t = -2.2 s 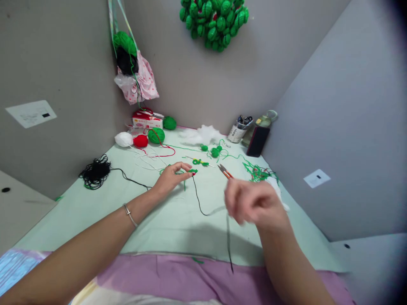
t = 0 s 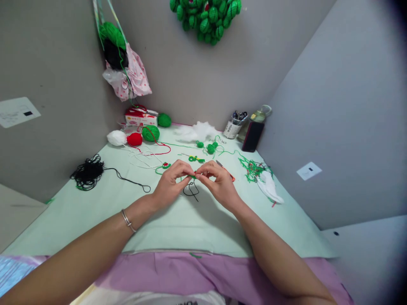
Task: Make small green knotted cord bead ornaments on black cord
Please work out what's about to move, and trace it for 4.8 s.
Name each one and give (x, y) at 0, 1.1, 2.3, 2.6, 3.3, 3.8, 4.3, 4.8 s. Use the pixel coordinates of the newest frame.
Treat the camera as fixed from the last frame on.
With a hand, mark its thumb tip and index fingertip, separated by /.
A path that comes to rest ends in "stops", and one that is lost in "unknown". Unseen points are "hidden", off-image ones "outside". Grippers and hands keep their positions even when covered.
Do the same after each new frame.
small green and red crocheted piece: (193, 176) (182, 166) (193, 173) stops
black yarn strand with needle: (192, 189) (235, 164) (198, 181) (198, 184) (194, 183) (194, 184) (195, 182) (192, 183)
left hand: (194, 177)/(195, 177) (182, 168)/(179, 168) (194, 173)/(189, 174) stops
right hand: (198, 175)/(196, 175) (278, 142)/(279, 146) (205, 174)/(201, 177) (205, 173)/(202, 175) (202, 173)/(201, 175) (203, 172)/(201, 172) stops

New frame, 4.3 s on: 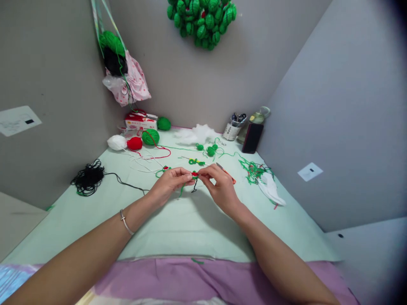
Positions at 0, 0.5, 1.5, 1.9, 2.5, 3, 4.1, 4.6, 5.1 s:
black yarn strand with needle: (195, 186) (192, 187) (195, 186) (195, 188) (195, 186) (194, 190) (212, 183) (200, 192) (200, 191)
right hand: (202, 177)/(197, 178) (201, 177)/(198, 176) (205, 178)/(197, 177) (202, 178)/(201, 179) (203, 176)/(201, 178) (200, 177)/(194, 177) (218, 166)/(212, 161) (196, 179)/(197, 181) (197, 181)/(200, 186)

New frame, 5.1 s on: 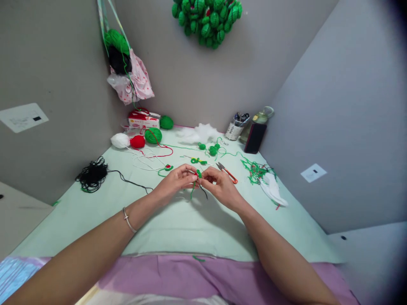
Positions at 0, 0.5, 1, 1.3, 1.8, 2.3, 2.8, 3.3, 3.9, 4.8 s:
small green and red crocheted piece: (198, 175) (191, 170) (191, 170) (191, 171) (191, 172) (192, 172) (195, 176) (198, 175) (197, 175) (192, 179)
black yarn strand with needle: (203, 190) (204, 180) (203, 178) (202, 176) (201, 175) (205, 185) (204, 188) (205, 186) (201, 188) (199, 178)
left hand: (198, 177)/(197, 176) (193, 172)/(190, 171) (194, 173)/(189, 171) (194, 174)/(191, 172) (195, 175)/(192, 172) (196, 175)/(192, 173) (199, 180)/(195, 177) (198, 176)/(198, 175) (197, 176)/(195, 174) (194, 176)/(190, 180)
right hand: (199, 180)/(203, 185) (206, 174)/(203, 176) (206, 178)/(202, 181) (205, 179)/(203, 182) (204, 179)/(202, 182) (203, 179)/(202, 182) (203, 178)/(202, 182) (204, 174)/(201, 176) (201, 175)/(199, 176) (207, 174)/(202, 176)

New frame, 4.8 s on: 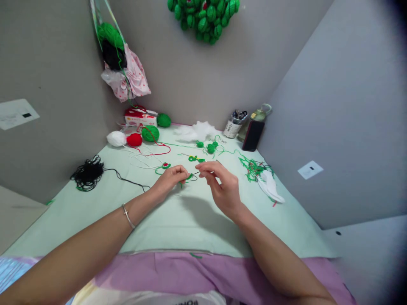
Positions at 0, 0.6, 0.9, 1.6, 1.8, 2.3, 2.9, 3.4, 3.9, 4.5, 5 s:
small green and red crocheted piece: (189, 177) (183, 170) (186, 167) (190, 170) (191, 172) (192, 177) (193, 180) (194, 176) (195, 176) (190, 174) (188, 174)
black yarn strand with needle: (195, 175) (222, 168) (200, 174) (196, 178) (198, 178) (202, 184) (201, 188) (200, 187) (200, 180) (195, 183) (189, 186)
left hand: (191, 174)/(187, 178) (185, 167)/(181, 170) (188, 167)/(185, 167) (192, 171)/(189, 170) (192, 172)/(190, 171) (193, 176)/(191, 177) (195, 178)/(192, 179) (193, 176)/(194, 175) (195, 178)/(193, 174) (196, 176)/(188, 177) (190, 173)/(182, 173)
right hand: (203, 171)/(198, 173) (261, 153)/(258, 158) (211, 166)/(208, 168) (202, 174)/(198, 178) (203, 174)/(199, 178) (205, 176)/(202, 182) (205, 179)/(201, 184) (204, 177)/(198, 179) (201, 174)/(201, 175) (195, 180)/(193, 182) (196, 192)/(194, 202)

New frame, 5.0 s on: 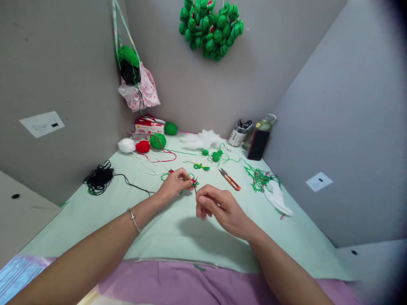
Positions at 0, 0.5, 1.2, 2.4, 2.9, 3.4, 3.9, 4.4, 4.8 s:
small green and red crocheted piece: (194, 181) (194, 177) (193, 175) (193, 176) (193, 176) (193, 177) (186, 166) (165, 169) (165, 169)
black yarn strand with needle: (196, 194) (199, 212) (184, 199) (185, 198) (186, 198) (186, 199) (186, 199) (178, 200) (191, 189)
orange thread snips: (230, 180) (230, 180) (210, 172) (204, 179) (205, 180) (205, 181) (218, 177) (221, 184) (221, 184)
left hand: (196, 181)/(188, 180) (195, 177)/(189, 176) (193, 175)/(188, 174) (194, 178)/(189, 176) (195, 179)/(191, 176) (196, 181)/(191, 177) (187, 169)/(185, 165) (174, 162)/(174, 157) (191, 171)/(195, 178)
right hand: (202, 200)/(200, 210) (216, 180)/(211, 181) (211, 178)/(208, 175) (203, 183)/(201, 179) (202, 183)/(199, 182) (202, 183)/(202, 189) (222, 175)/(223, 182) (184, 202)/(177, 200) (197, 181)/(197, 183)

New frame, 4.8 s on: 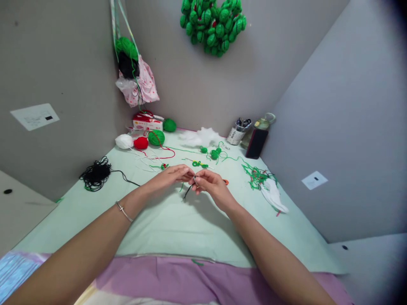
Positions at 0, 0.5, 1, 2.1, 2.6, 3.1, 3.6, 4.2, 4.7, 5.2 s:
small green and red crocheted piece: (170, 169) (170, 169) (170, 169) (170, 169) (170, 169) (170, 169) (170, 169) (175, 174) (187, 176) (198, 180)
black yarn strand with needle: (190, 186) (198, 178) (196, 173) (198, 181) (196, 184) (199, 182) (211, 178) (221, 174) (215, 181) hidden
left hand: (190, 169)/(194, 176) (194, 177)/(191, 181) (186, 167)/(184, 169) (195, 182)/(191, 186) (196, 182)/(192, 187) (197, 182)/(193, 191) (200, 193)/(196, 194) (175, 178)/(176, 178) (188, 176)/(183, 173) (199, 182)/(198, 181)
right hand: (196, 178)/(196, 180) (209, 171)/(209, 169) (207, 174)/(206, 170) (215, 167)/(213, 168) (202, 180)/(194, 178) (207, 176)/(204, 176) (225, 164)/(224, 164) (229, 160)/(228, 161) (219, 166)/(217, 157) (200, 179)/(199, 183)

